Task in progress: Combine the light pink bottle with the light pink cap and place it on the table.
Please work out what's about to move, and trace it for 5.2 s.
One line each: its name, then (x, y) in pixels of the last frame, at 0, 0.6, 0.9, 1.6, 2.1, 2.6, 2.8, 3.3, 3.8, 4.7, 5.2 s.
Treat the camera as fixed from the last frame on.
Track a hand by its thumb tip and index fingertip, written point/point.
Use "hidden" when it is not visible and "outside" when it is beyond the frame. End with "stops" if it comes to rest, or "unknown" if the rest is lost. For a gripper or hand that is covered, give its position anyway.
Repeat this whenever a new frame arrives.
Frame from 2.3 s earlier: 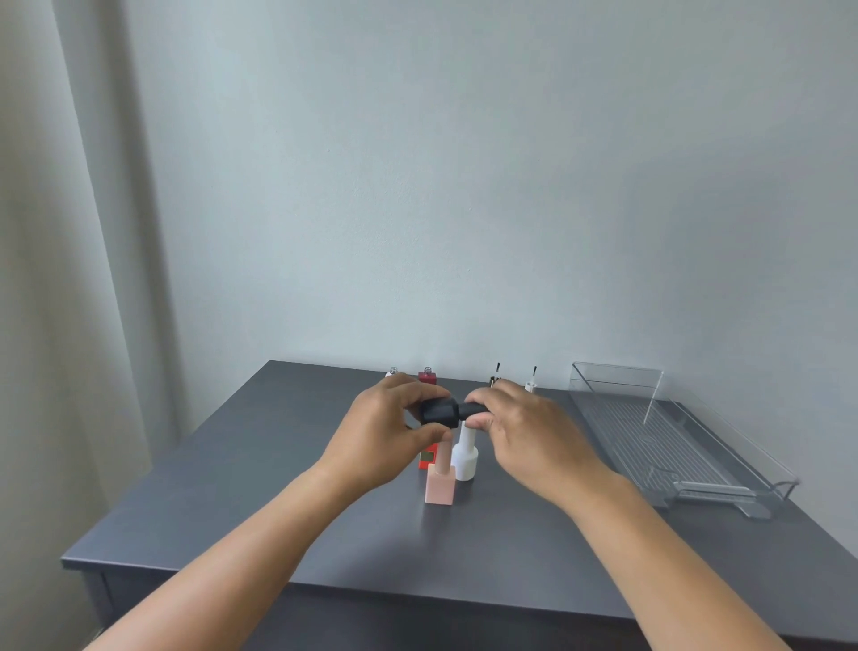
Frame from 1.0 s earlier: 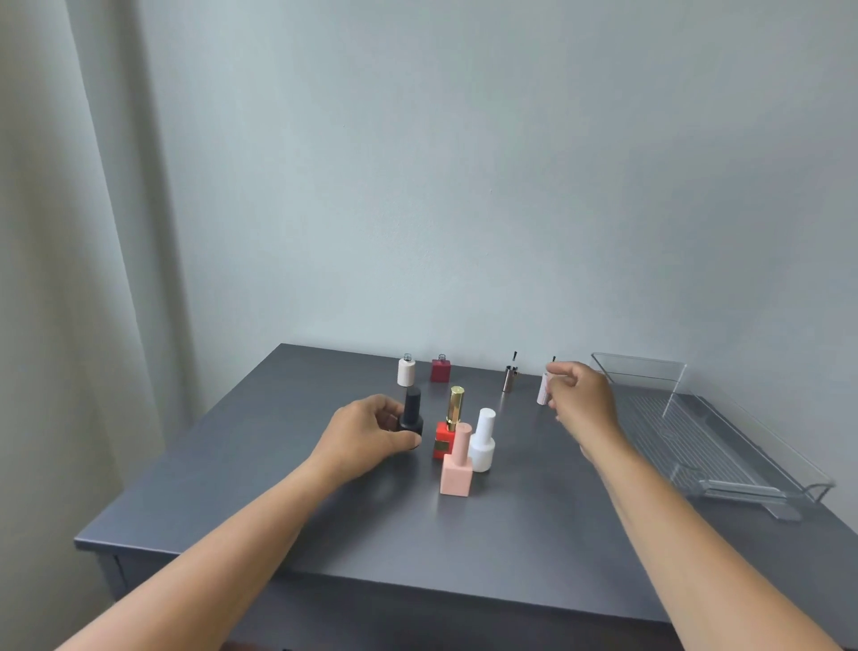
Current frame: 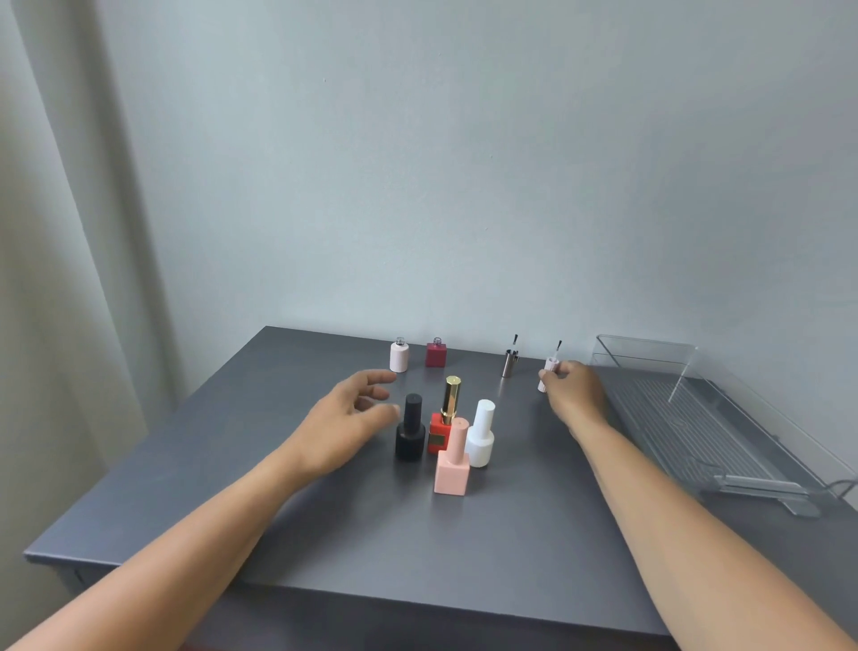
light pink nail polish bottle: (398, 357) (399, 353) (402, 351) (409, 328) (409, 343) (410, 342) (415, 344) (427, 343) (435, 354) (441, 347) (436, 344)
light pink brush cap: (548, 372) (548, 375) (550, 372) (527, 327) (490, 341) (486, 337) (483, 338) (478, 338) (488, 348) (487, 345) (479, 340)
left hand: (394, 408)/(397, 377) (411, 361)/(386, 342) (407, 357)/(391, 350) (416, 345)/(406, 318) (418, 358)/(409, 335) (420, 357)/(411, 331) (424, 357)/(417, 331) (436, 356)/(428, 331) (444, 371)/(435, 342) (451, 363)/(440, 331) (445, 361)/(434, 329)
right hand: (545, 372)/(543, 385) (544, 374)/(541, 382) (545, 373)/(541, 379) (534, 330)/(534, 323) (502, 336)/(496, 330) (497, 332)/(489, 325) (490, 333)/(484, 322) (491, 329)/(479, 317) (500, 307)/(508, 370) (491, 316)/(491, 331) (480, 316)/(481, 348)

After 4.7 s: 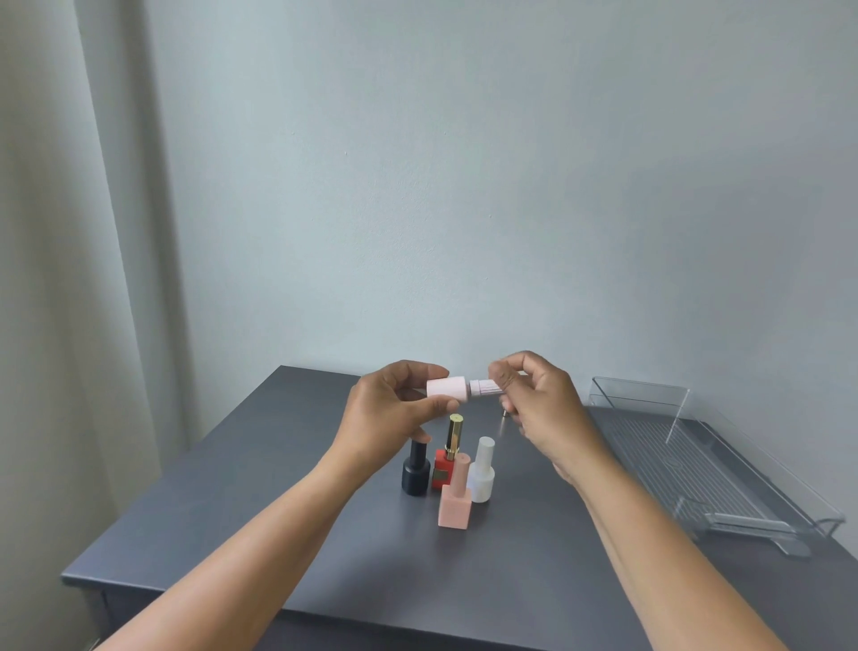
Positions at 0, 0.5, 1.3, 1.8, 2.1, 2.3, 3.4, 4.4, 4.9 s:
light pink nail polish bottle: (446, 389) (443, 386) (447, 387) (445, 385) (448, 386) (447, 388) (452, 404) (459, 407) (416, 395)
light pink brush cap: (485, 388) (479, 384) (484, 385) (492, 382) (485, 385) (481, 387) (487, 387) (488, 385) (422, 360)
left hand: (455, 403)/(445, 374) (450, 402)/(440, 372) (454, 402)/(445, 373) (454, 399)/(444, 371) (454, 399)/(446, 368) (455, 402)/(446, 374) (465, 418)/(459, 407) (472, 418)/(465, 408) (425, 396)/(419, 384)
right hand: (491, 361)/(491, 375) (480, 361)/(482, 390) (493, 364)/(493, 395) (490, 377)/(483, 371) (492, 355)/(496, 396) (484, 361)/(481, 380) (498, 370)/(484, 378) (502, 360)/(486, 367) (523, 360)/(511, 361)

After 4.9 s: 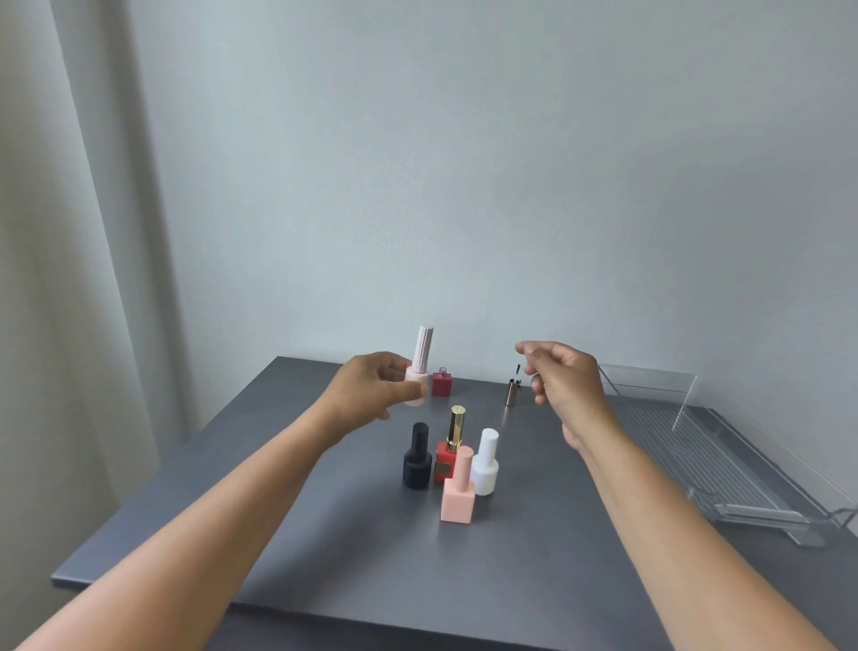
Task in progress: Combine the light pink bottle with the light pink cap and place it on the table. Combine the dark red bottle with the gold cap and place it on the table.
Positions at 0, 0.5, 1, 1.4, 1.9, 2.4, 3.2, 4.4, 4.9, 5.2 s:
light pink nail polish bottle: (417, 385) (412, 430) stops
light pink brush cap: (422, 349) (415, 400) (421, 405) stops
dark red nail polish bottle: (441, 384) (441, 384) (441, 384) (441, 384) (445, 379) (444, 375) (431, 336) (448, 346) (448, 343) (452, 349)
gold brush cap: (512, 393) (512, 393) (508, 385) (513, 381) (523, 373) (529, 373) (497, 330) (487, 337) (486, 338) (497, 341)
left hand: (426, 386)/(419, 374) (415, 435)/(416, 432) (413, 441)/(422, 434) (402, 409)/(411, 394) (450, 391)/(431, 371) (442, 391)/(434, 380) (437, 349)/(438, 326) (453, 359)/(449, 339) stops
right hand: (528, 348)/(515, 349) (516, 394)/(532, 380) (506, 398)/(513, 406) (515, 398)/(518, 405) (517, 391)/(521, 392) (519, 393)/(521, 392) (507, 334)/(498, 331) (495, 338)/(486, 330) (495, 335)/(485, 345) (497, 313)/(493, 371)

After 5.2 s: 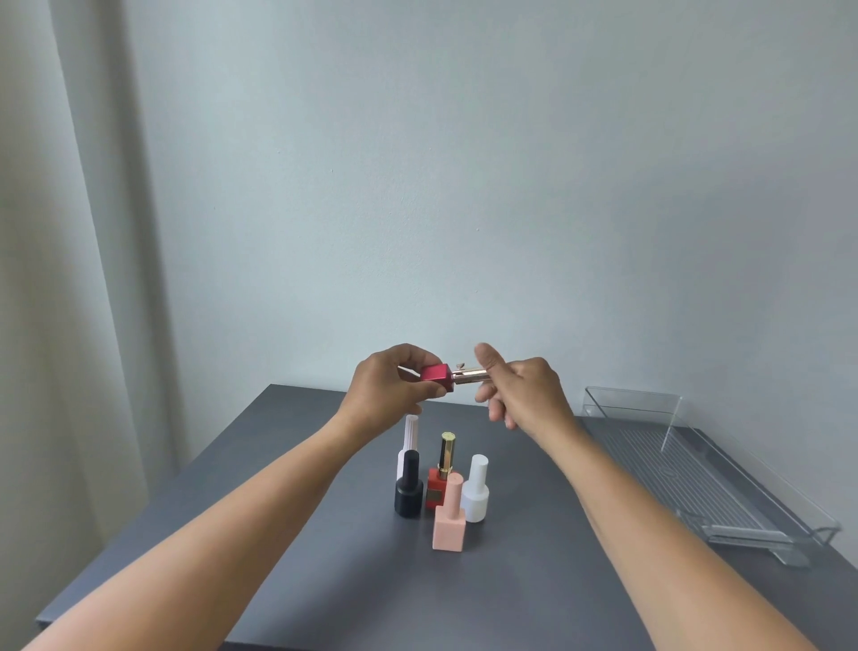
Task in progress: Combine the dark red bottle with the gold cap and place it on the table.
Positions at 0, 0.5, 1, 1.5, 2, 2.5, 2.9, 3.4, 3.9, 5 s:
dark red nail polish bottle: (437, 377) (439, 380) (437, 379) (439, 378) (440, 379) (447, 388) (446, 386) (440, 386) (420, 407) (401, 538)
gold brush cap: (471, 376) (468, 380) (467, 378) (471, 377) (472, 375) (472, 385) (471, 383) (465, 380) (439, 387) (403, 497)
left hand: (443, 389)/(439, 369) (446, 391)/(442, 372) (443, 391)/(438, 373) (444, 391)/(440, 372) (447, 390)/(443, 371) (454, 397)/(453, 377) (456, 396)/(453, 376) (457, 397)/(461, 378) (433, 406)/(435, 396) (409, 537)/(400, 515)
right hand: (481, 341)/(480, 397) (478, 358)/(480, 387) (479, 372)/(476, 372) (475, 371)/(477, 369) (473, 372)/(473, 363) (484, 372)/(488, 390) (483, 368)/(490, 389) (473, 364)/(477, 382) (446, 369)/(449, 377) (441, 499)/(451, 501)

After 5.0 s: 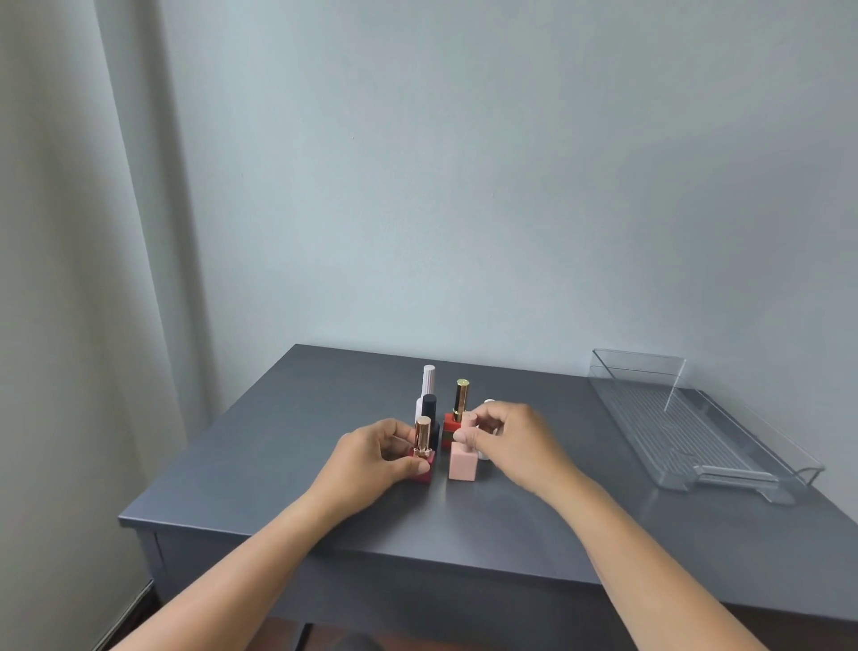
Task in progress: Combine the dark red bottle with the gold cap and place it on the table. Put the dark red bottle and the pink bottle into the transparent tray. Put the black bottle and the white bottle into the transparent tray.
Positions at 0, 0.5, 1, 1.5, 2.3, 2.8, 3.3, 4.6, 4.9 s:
dark red nail polish bottle: (421, 464) (421, 468) (477, 442) (643, 366) (654, 372) (654, 377) stops
gold brush cap: (422, 434) (424, 435) (482, 409) (652, 336) (661, 354) stops
square pink nail polish bottle: (464, 456) (465, 458) (519, 439) (702, 359) (685, 370) (680, 374) stops
left hand: (428, 467)/(420, 448) (435, 433)/(428, 426) (487, 398)/(480, 398) (654, 328)/(646, 329) (660, 349)/(654, 350) (660, 356)/(654, 351) (662, 357)/(660, 349) (470, 323)/(473, 327) (433, 392)/(429, 378)
right hand: (456, 435)/(465, 437) (458, 433)/(468, 437) (522, 406)/(528, 416) (717, 335)/(710, 337) (692, 351)/(686, 356) (679, 354)/(681, 357) (684, 349)/(680, 359) (544, 351)/(539, 356) (479, 394)/(486, 392)

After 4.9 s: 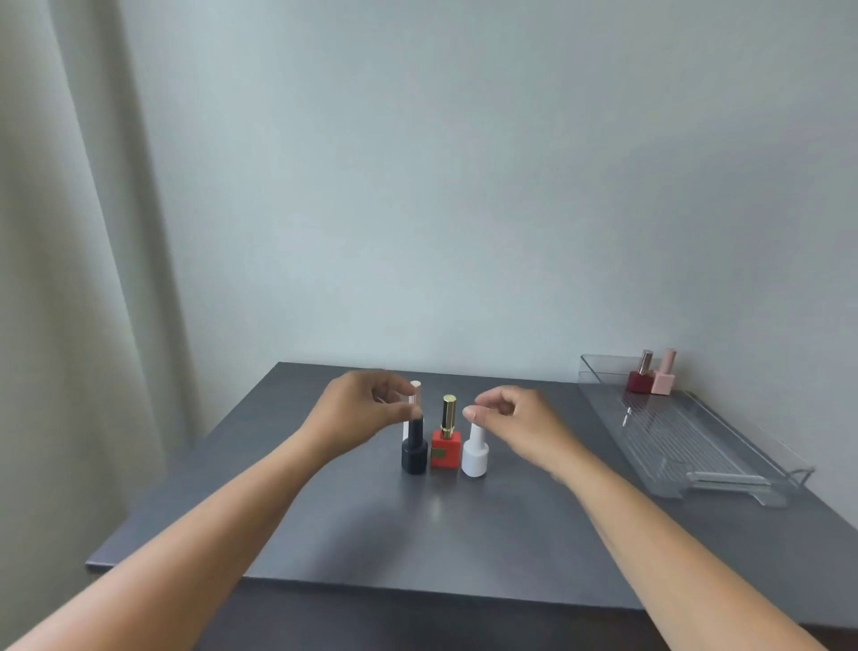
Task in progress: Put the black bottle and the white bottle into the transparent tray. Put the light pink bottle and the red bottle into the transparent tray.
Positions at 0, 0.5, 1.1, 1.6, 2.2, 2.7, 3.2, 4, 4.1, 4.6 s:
black nail polish bottle: (414, 450) (412, 453) (572, 386) (631, 346) (603, 370) stops
white nail polish bottle: (475, 452) (477, 453) (620, 383) (655, 356) (621, 372) stops
left hand: (418, 410)/(414, 396) (422, 436)/(417, 426) (577, 365)/(573, 354) (630, 336)/(630, 327) (606, 363)/(605, 355) (604, 362)/(600, 353) (604, 351)/(598, 340) (473, 340)/(482, 342) (437, 352)/(445, 348) (420, 404)/(416, 394)
right hand: (466, 410)/(474, 407) (471, 429)/(474, 425) (625, 356)/(623, 355) (664, 337)/(660, 338) (625, 354)/(618, 351) (628, 351)/(619, 349) (637, 346)/(626, 337) (549, 357)/(542, 365) (518, 373)/(514, 378) (435, 414)/(442, 408)

